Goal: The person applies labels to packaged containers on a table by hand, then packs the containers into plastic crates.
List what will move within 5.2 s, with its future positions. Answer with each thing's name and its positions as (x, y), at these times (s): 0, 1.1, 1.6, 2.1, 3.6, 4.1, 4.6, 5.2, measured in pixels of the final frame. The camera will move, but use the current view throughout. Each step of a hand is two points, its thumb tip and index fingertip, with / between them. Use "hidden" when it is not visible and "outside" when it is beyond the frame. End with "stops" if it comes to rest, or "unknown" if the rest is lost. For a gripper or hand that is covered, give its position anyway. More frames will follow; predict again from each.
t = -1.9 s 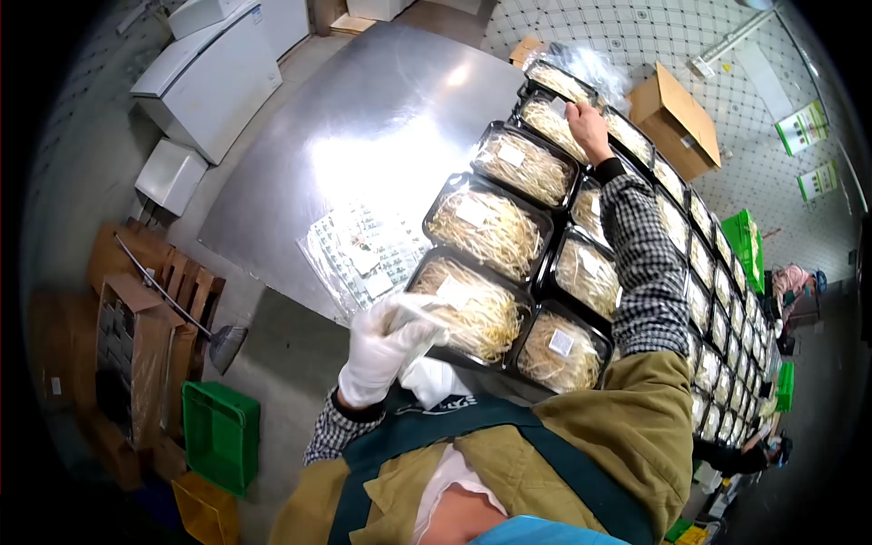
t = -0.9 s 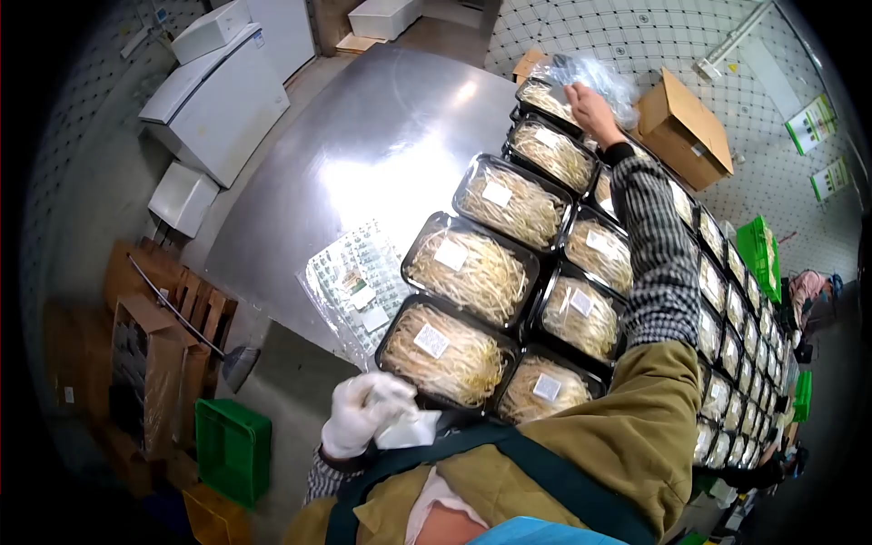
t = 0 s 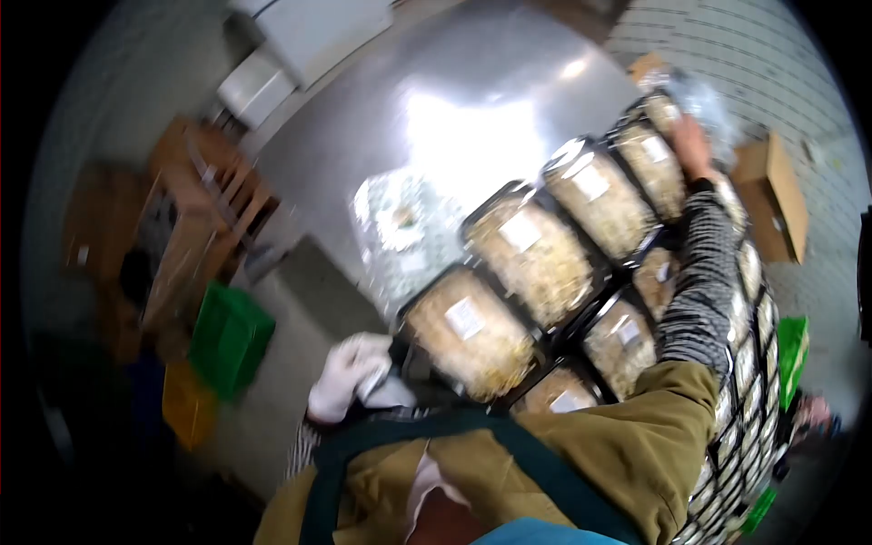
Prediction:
plastic pack of sticker sheets: (406, 238) (406, 238) (333, 211) (335, 194) stops
round green sticker: hidden hidden hidden hidden (356, 283) (389, 295) (441, 314) hidden
left hand: (379, 360)/(385, 354) (371, 230)/(368, 221) (310, 200)/(313, 197) (315, 232)/(306, 228) (353, 283)/(359, 277) (393, 302)/(403, 292) (359, 310)/(368, 304) (345, 254)/(334, 240)
right hand: (673, 131)/(677, 114) (365, 416)/(365, 401) (363, 318)/(366, 310) (381, 208)/(386, 202) (356, 292)/(376, 278) (447, 383)/(448, 382) (440, 339)/(434, 327) (379, 257)/(381, 249)

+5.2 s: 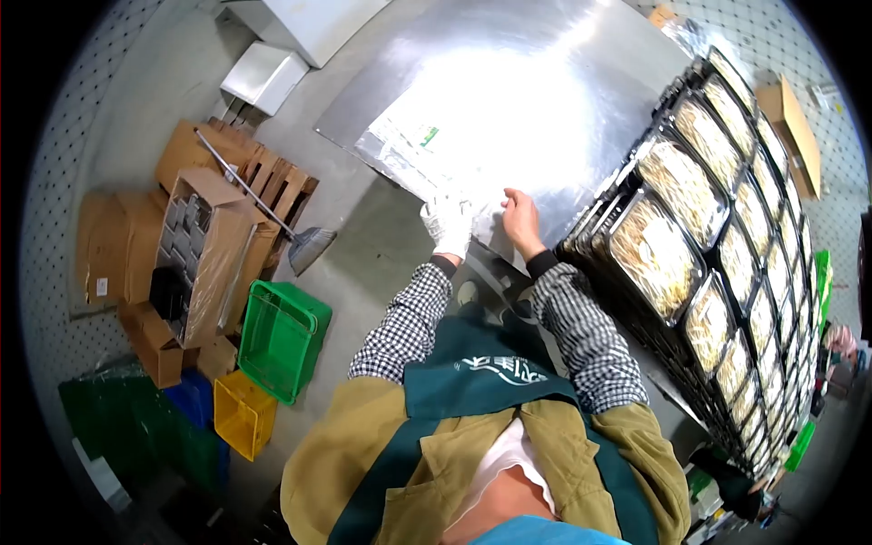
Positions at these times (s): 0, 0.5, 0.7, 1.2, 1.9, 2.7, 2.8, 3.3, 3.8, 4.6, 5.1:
white sheet of green stickers: hidden (457, 176) (465, 177) (528, 313) (580, 355) (598, 374) (602, 377) (615, 384) (597, 400) (600, 380) (590, 368)
left hand: (472, 202)/(455, 189) (471, 203)/(466, 196) (471, 200)/(466, 190) (517, 325)/(531, 288) (564, 364)/(578, 330) (573, 366)/(609, 310) (571, 361)/(602, 315) (582, 344)/(589, 339) (594, 354)/(593, 346) (589, 347)/(597, 340) (570, 340)/(583, 331)
right hand: (508, 202)/(506, 194) (476, 153)/(486, 151) (485, 158)/(497, 155) (564, 321)/(585, 273) (626, 354)/(637, 319) (632, 377)/(633, 370) (635, 382)/(635, 373) (648, 392)/(653, 386) (598, 381)/(611, 352) (611, 355)/(617, 341) (705, 218)/(731, 197)

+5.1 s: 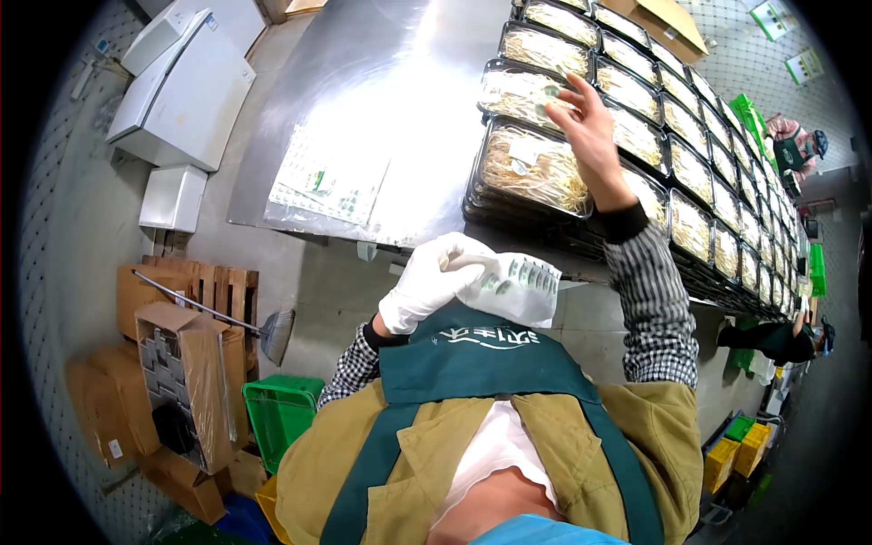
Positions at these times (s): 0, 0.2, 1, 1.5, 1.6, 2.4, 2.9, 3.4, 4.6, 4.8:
white sheet of green stickers: (512, 286) (513, 279) (483, 247) (469, 187) (470, 176) (484, 123) (503, 133) (451, 187) (512, 146) (553, 131)
left hand: (477, 270)/(486, 257) (461, 267)/(473, 249) (386, 220)/(380, 203) (369, 189)/(367, 180) (373, 179)/(364, 163) (405, 140)/(399, 132) (451, 118)/(443, 112) (363, 191)/(367, 198) (428, 125)/(422, 139) (471, 111)/(465, 113)
right hand: (547, 106)/(567, 77) (524, 90)/(543, 60) (567, 41)/(575, 43) (563, 17)/(575, 17) (546, 14)/(563, 11) (541, 77)/(543, 87) (505, 96)/(490, 89) outside (629, 51)/(629, 58) (635, 52)/(641, 52)

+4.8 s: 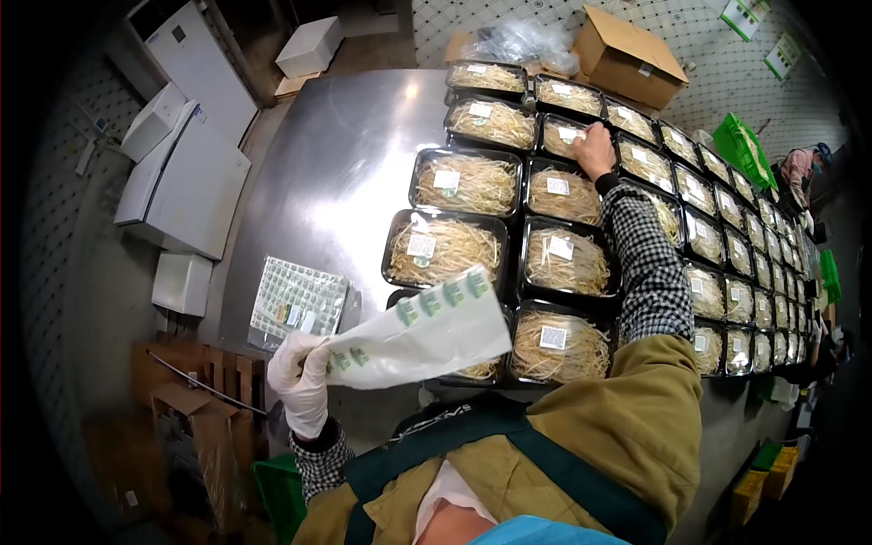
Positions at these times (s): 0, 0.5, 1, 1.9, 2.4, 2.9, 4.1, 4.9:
white sheet of green stickers: (420, 335) (419, 332) (440, 361) (408, 352) (409, 361) (452, 402) (565, 432) (601, 440)
left hand: (326, 344)/(324, 343) (360, 346)/(342, 328) (408, 376)/(404, 366) (374, 380)/(365, 372) (373, 380)/(366, 375) (404, 414)/(394, 410) (535, 427)/(527, 420) (569, 443)/(584, 418)
right hand: (580, 136)/(589, 133) (485, 282)/(481, 284) (473, 362)/(484, 312) (570, 162)/(587, 136) (596, 223)/(610, 199) (585, 291)/(592, 290) (654, 361)/(671, 356) (638, 435)/(638, 429)

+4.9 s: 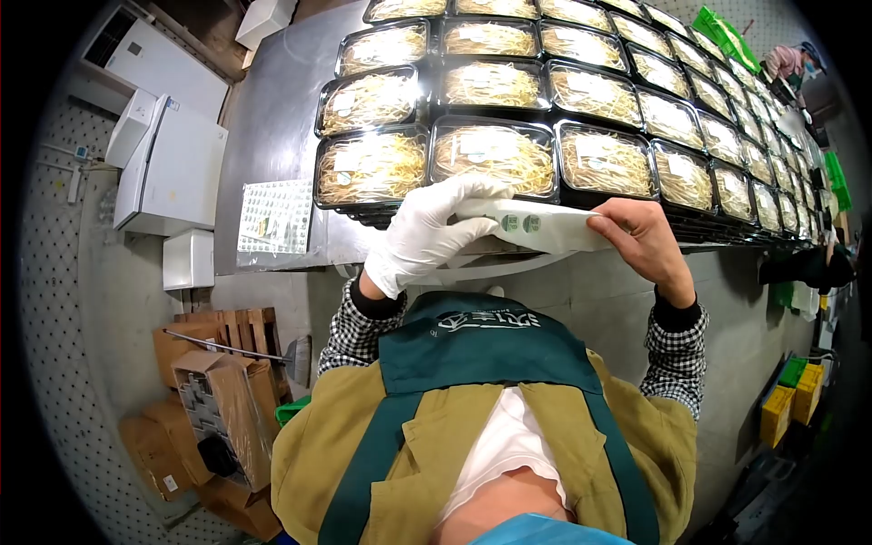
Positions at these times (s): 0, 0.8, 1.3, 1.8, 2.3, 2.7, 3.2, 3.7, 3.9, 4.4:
white sheet of green stickers: (538, 226) (562, 225) (576, 226) (556, 215) (540, 204) (577, 225) (562, 400) (526, 495) (511, 511) outside
left hand: (491, 226)/(497, 186) (541, 204)/(539, 194) (516, 182)/(519, 196) (491, 181)/(498, 192) (472, 195)/(472, 206) (505, 191)/(508, 195) (541, 381)/(535, 381) (522, 483)/(536, 489) (506, 503)/(525, 503) outside
right hand: (593, 222)/(595, 221) (565, 206)/(555, 178) (596, 88)/(605, 64) (580, 35)/(591, 27) (567, 3)/(574, 8) (589, 29)/(581, 23) (593, 420)/(590, 402) (496, 481)/(517, 496) (473, 504)/(502, 517) outside

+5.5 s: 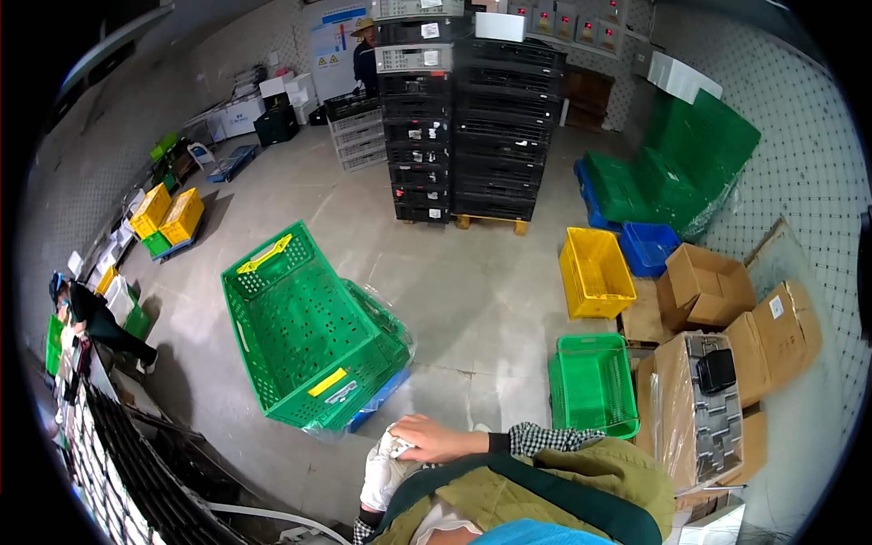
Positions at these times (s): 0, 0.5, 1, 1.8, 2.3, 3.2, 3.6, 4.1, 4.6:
white sheet of green stickers: (399, 441) (618, 133) (410, 439) (361, 408) (360, 410) hidden hidden hidden hidden
left hand: (385, 434)/(403, 429) (411, 397)/(405, 381) outside/(347, 539) (414, 527)/(418, 523) (411, 515)/(414, 510) (411, 514)/(410, 508) (374, 520)/(376, 513) outside/(330, 544) outside
right hand: (403, 453)/(393, 436) (608, 139)/(602, 140) (415, 434)/(411, 435) (362, 409)/(364, 409) (359, 415)/(359, 410) (351, 420)/(352, 415) (372, 449)/(372, 447) (390, 428)/(392, 421) outside

